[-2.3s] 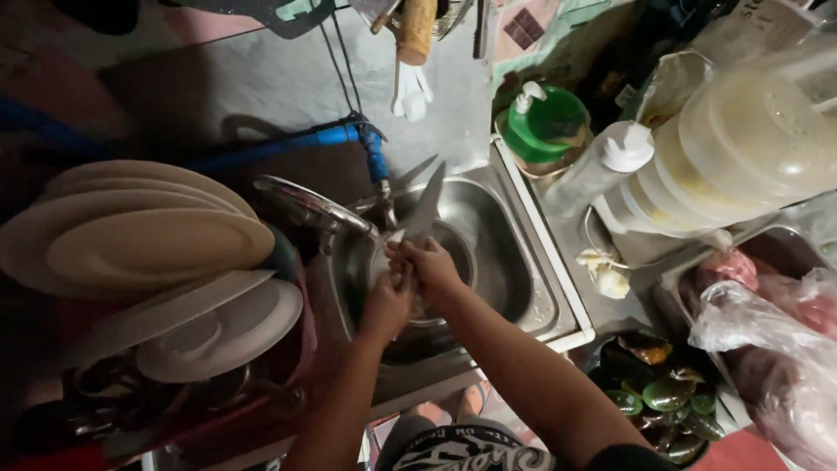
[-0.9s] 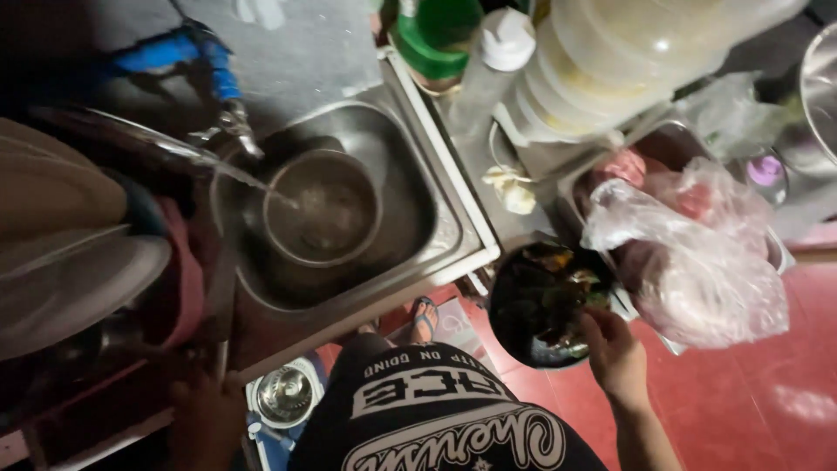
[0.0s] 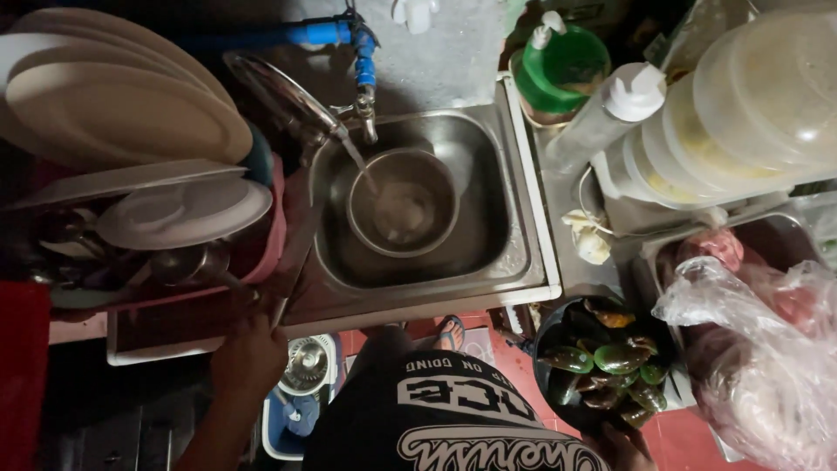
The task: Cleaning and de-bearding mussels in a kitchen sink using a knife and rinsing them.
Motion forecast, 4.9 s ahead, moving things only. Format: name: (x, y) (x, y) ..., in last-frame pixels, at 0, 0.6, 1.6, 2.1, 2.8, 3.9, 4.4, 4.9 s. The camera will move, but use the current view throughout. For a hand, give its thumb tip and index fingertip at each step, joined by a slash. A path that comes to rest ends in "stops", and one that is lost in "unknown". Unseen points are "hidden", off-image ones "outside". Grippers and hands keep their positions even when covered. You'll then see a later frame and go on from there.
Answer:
kitchen knife: (292, 268) (302, 258) (312, 234) stops
round black patterned plate: (604, 366) (591, 371) (580, 378) (572, 393) (478, 261) (452, 212) (508, 205) (537, 262)
pile of green mussels: (608, 362) (600, 366) (584, 375) (579, 392) (500, 254) (413, 209) (408, 219) (408, 219)
single green mussel: hidden hidden (600, 288) (587, 269) (418, 187) (391, 185) (399, 204) (402, 202)
left hand: (276, 333)/(262, 329) (279, 326)/(257, 317) (588, 285)/(595, 283) (600, 258)/(599, 261) (407, 166)/(406, 175) (382, 171)/(380, 183) (396, 183)/(399, 190) (401, 172)/(404, 178)
right hand: (604, 429)/(609, 418) (608, 417)/(575, 389) (586, 440)/(595, 429) (585, 461)/(599, 444) (513, 306)/(519, 287) (472, 206)/(486, 204) (547, 232)/(559, 236) (556, 301)/(567, 306)

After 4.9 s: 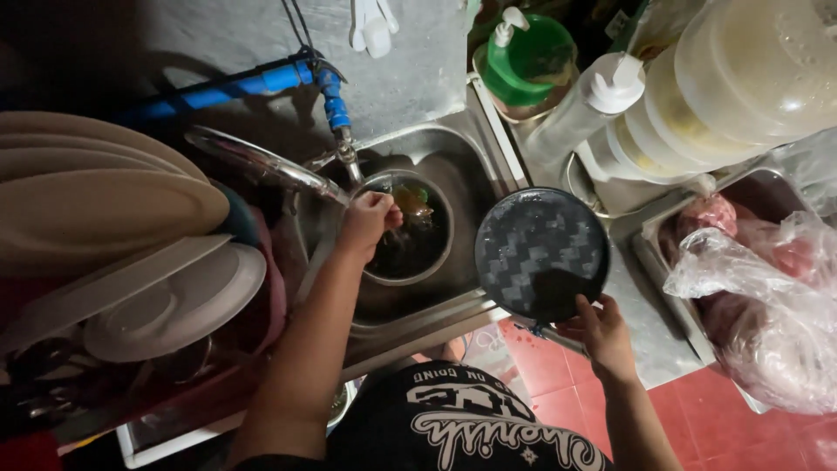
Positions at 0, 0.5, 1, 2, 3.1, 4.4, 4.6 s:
single green mussel: (396, 225) (405, 232) (379, 212) (388, 194) (377, 207) (387, 220) hidden
left hand: (388, 195)/(393, 201) (399, 205)/(403, 208) (363, 205)/(369, 207) (371, 191)/(374, 195) (353, 204)/(356, 219) (375, 221)/(371, 228) (361, 197)/(363, 200)
right hand: (571, 294)/(581, 294) (454, 229)/(468, 209) (395, 209)/(390, 201) (403, 190)/(399, 190) (387, 200)/(384, 198) (385, 213)/(389, 216) (413, 188)/(417, 188)

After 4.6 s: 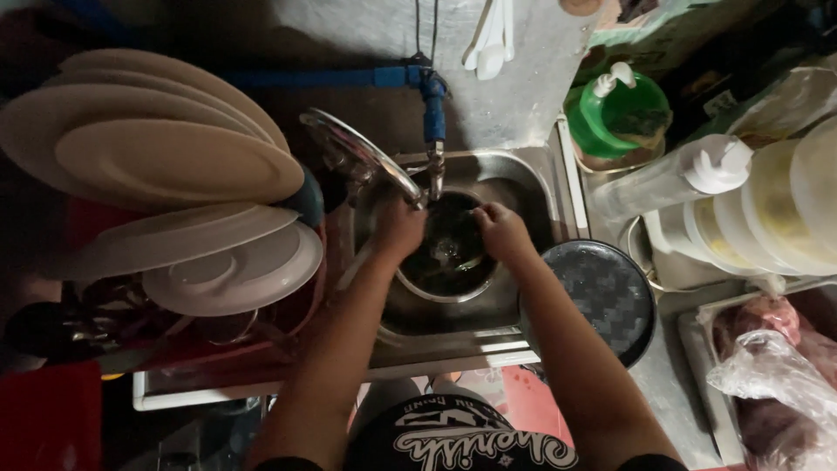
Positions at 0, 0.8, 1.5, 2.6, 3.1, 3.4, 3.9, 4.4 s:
small steel bowl: (446, 246) (446, 246) (446, 246) (448, 242) (446, 240) (450, 238) (462, 221) (468, 220)
pile of green mussels: (449, 251) (442, 240) (457, 237) (454, 242) (451, 239) (452, 238) (465, 221) (480, 214)
left hand: (421, 207)/(421, 210) (435, 230)/(429, 210) (421, 200)/(422, 202) (413, 211)/(385, 195) (408, 216)/(404, 200) (397, 220)/(392, 224) (409, 211)/(411, 220) (473, 232)/(443, 195)
right hand: (472, 211)/(474, 211) (451, 263)/(458, 225) (375, 252)/(370, 225) (467, 269)/(478, 276) (449, 296)/(460, 287) (469, 279)/(471, 284) (482, 266)/(484, 258) (492, 264)/(498, 256)

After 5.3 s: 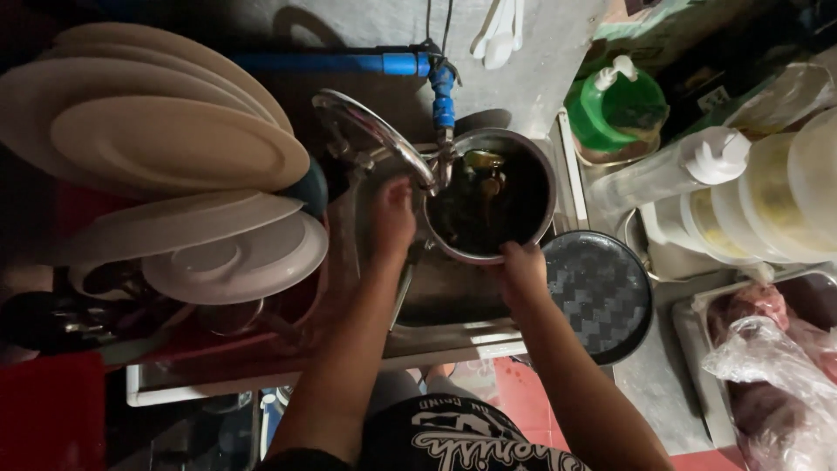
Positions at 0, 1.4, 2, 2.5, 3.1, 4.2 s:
small steel bowl: (488, 196) (511, 184) (515, 174) (529, 184) (547, 223) (505, 233)
pile of green mussels: (487, 200) hidden hidden (538, 181) (529, 220) (497, 234)
left hand: (406, 188)/(408, 179) (528, 198)/(480, 160) (496, 160)/(484, 154) (558, 209)/(543, 155) (487, 216)/(496, 190) (400, 199)/(390, 183)
right hand: (503, 246)/(507, 239) (521, 244)/(572, 204) (521, 240)/(581, 184) (548, 246)/(569, 219) (534, 286)/(545, 278) (513, 298)/(520, 301)

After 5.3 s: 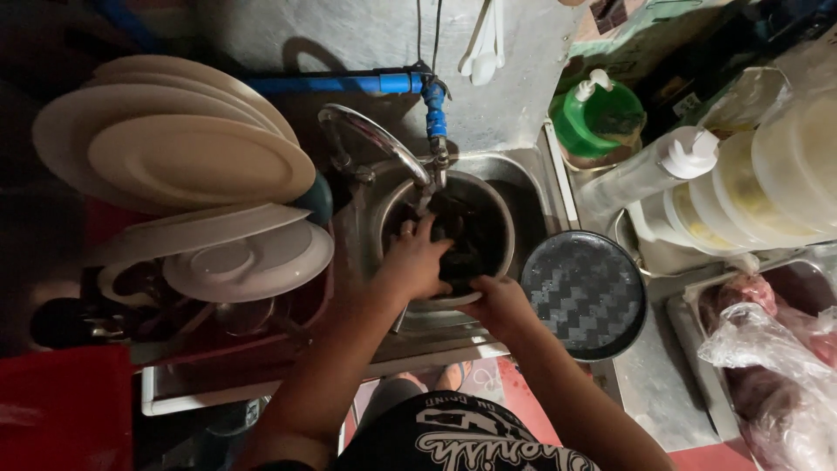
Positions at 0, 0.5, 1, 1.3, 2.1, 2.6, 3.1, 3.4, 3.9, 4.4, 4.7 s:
small steel bowl: (447, 238) (439, 239) (442, 232) (445, 225) (441, 224) (444, 224) (450, 223) (450, 222) (451, 224) (453, 228) (467, 249)
pile of green mussels: (458, 239) (451, 242) (459, 231) (464, 221) (451, 226) (447, 232) (448, 230) (448, 229) (448, 228) (451, 231) (462, 251)
left hand: (450, 292)/(448, 247) (437, 221)/(429, 215) (458, 256)/(455, 193) (473, 260)/(465, 199) (429, 244)/(430, 235) (412, 192)/(417, 189) (374, 183)/(343, 189) (374, 197)/(355, 192) (369, 175)/(347, 193) (373, 172)/(346, 187) (388, 171)/(364, 169)
right hand: (471, 281)/(469, 281) (470, 281)/(469, 281) (470, 276)/(468, 275) (474, 270)/(472, 270) (468, 266)/(468, 266) (465, 273)/(470, 272) (470, 266)/(475, 272) (473, 270)/(477, 273) (475, 273)/(477, 272) (475, 277)/(475, 274) (483, 296)/(486, 305)

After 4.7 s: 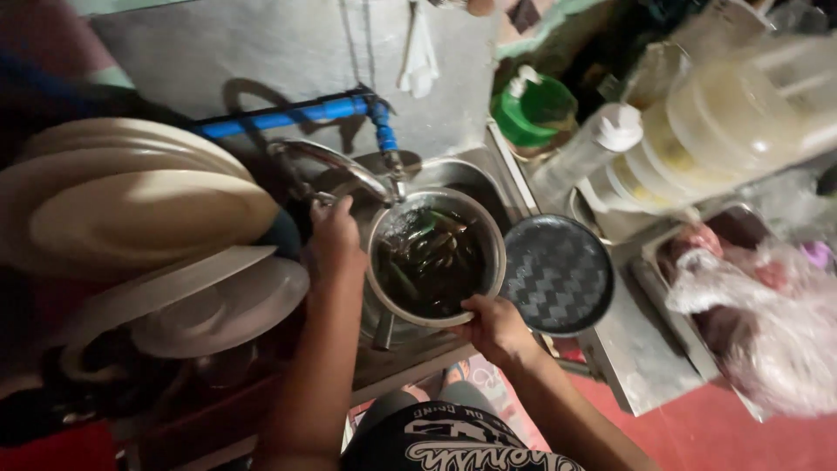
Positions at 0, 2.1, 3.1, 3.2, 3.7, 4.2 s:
small steel bowl: (435, 256) outside outside outside outside outside
pile of green mussels: (432, 259) outside outside outside outside outside
large steel basin: hidden outside (791, 236) (793, 241) outside outside
left hand: (345, 196)/(322, 198) outside (835, 369)/(815, 333) outside/(823, 341) outside outside
right hand: (461, 299)/(465, 307) outside outside outside outside outside

